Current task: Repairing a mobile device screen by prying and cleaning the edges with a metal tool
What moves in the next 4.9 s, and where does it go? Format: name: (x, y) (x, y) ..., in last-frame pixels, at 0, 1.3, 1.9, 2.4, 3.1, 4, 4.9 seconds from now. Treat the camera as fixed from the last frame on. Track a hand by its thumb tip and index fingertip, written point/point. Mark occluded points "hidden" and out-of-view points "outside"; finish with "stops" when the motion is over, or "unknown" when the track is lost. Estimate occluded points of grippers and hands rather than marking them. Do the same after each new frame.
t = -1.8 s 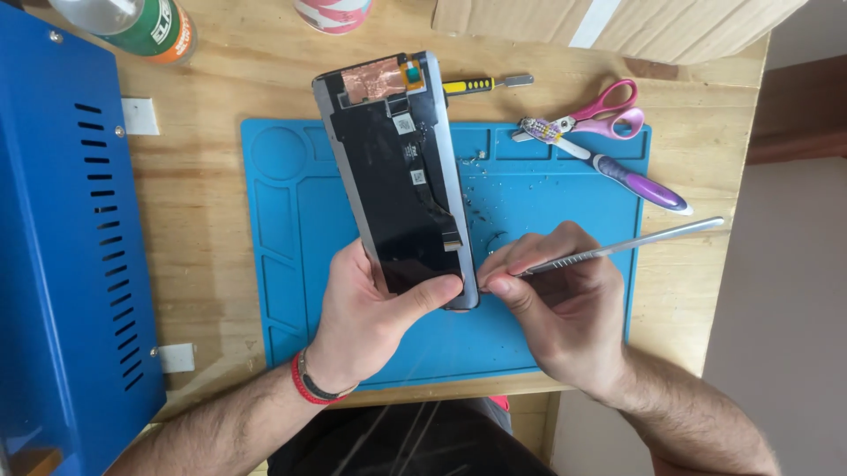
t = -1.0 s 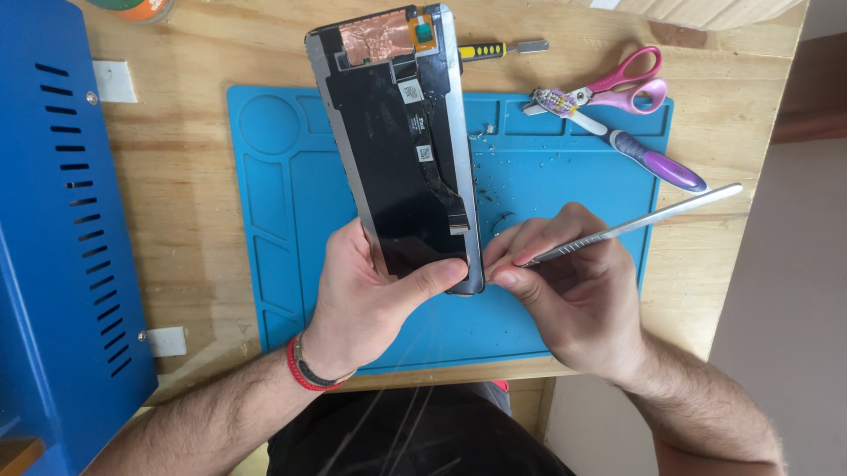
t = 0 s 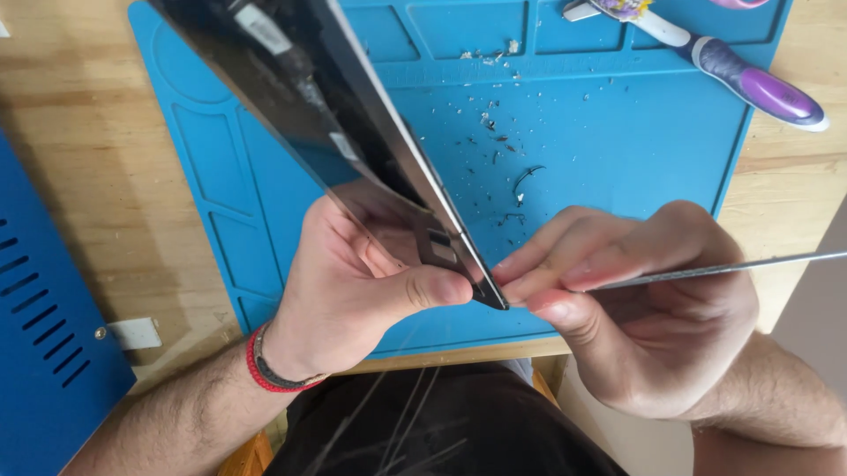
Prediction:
phone screen panel: (347, 126) (278, 351) (272, 345) (231, 311) (297, 156) (370, 139) (386, 142)
metal scalpel: (701, 272) (699, 363) (690, 360) (697, 353) (683, 318) (676, 280) (663, 266)
left hand: (475, 289)/(468, 266) (458, 327)/(454, 303) (458, 321)/(449, 303) (476, 317)/(461, 281) (491, 296)/(479, 286) (490, 264)/(469, 262) (479, 250)/(466, 250)
right hand: (547, 304)/(588, 279) (558, 356)/(589, 330) (559, 349)/(591, 330) (574, 344)/(580, 306) (563, 290)/(601, 291) (548, 259)/(579, 268) (543, 247)/(567, 267)

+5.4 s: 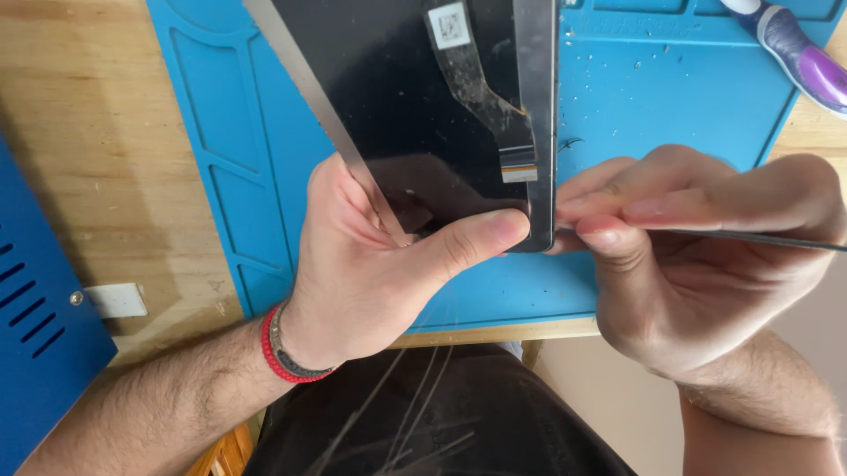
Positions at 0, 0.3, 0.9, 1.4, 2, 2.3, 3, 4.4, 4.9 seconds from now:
phone screen panel: (429, 93) (421, 88) (427, 90) (426, 89) (431, 90) (433, 90) (448, 101) (446, 88) (387, 80)
metal scalpel: (725, 235) (728, 225) (730, 241) (724, 233) (723, 231) (720, 234) (702, 218) (786, 169) (749, 253)
right hand: (585, 211)/(627, 222) (661, 224)/(662, 204) (649, 236)/(654, 222) (615, 231)/(652, 217) (619, 235)/(639, 228) (616, 233)/(655, 223) (602, 234)/(632, 229) (663, 251)/(716, 207) (561, 230)/(673, 282)

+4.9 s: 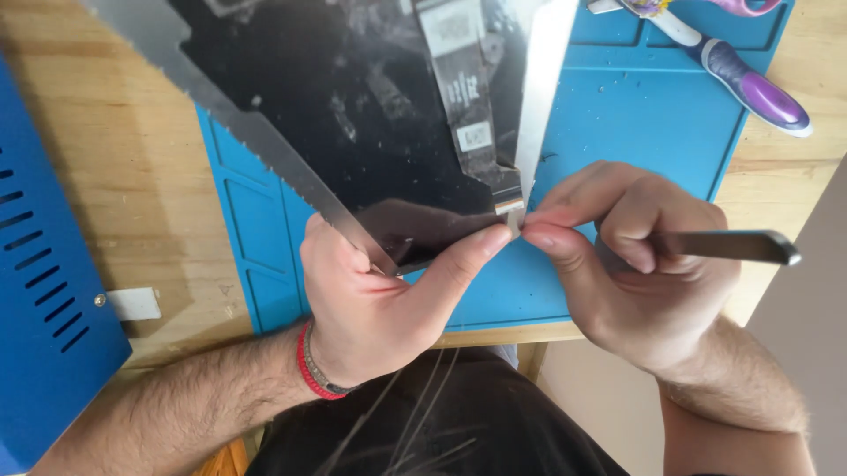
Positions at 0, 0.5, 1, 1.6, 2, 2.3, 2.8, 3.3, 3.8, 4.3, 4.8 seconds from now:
phone screen panel: (384, 99) (341, 79) (441, 105) (463, 114) (416, 101) (417, 99) (403, 96) (396, 91) (333, 88) (318, 88) (351, 89)
metal scalpel: (701, 245) (694, 213) (752, 213) (835, 160) (697, 174) (669, 168) (659, 162) (739, 153) (728, 168) (710, 190) (704, 197)
left hand: (503, 230)/(491, 229) (472, 191)/(457, 189) (509, 233)/(496, 197) (515, 246)/(502, 209) (503, 227)/(479, 197) (507, 224)/(480, 195) (498, 214)/(474, 187) (492, 209)/(476, 186) (500, 230)/(479, 222) (505, 223)/(497, 215) (499, 216)/(490, 207)
right hand: (540, 230)/(639, 273) (537, 234)/(633, 262) (574, 203)/(678, 259) (673, 116)/(762, 191) (545, 238)/(664, 244) (536, 233)/(641, 239) (564, 215)/(628, 229) (585, 205)/(679, 226) (691, 182)/(628, 192) (613, 229)/(641, 191) (579, 216)/(607, 199)

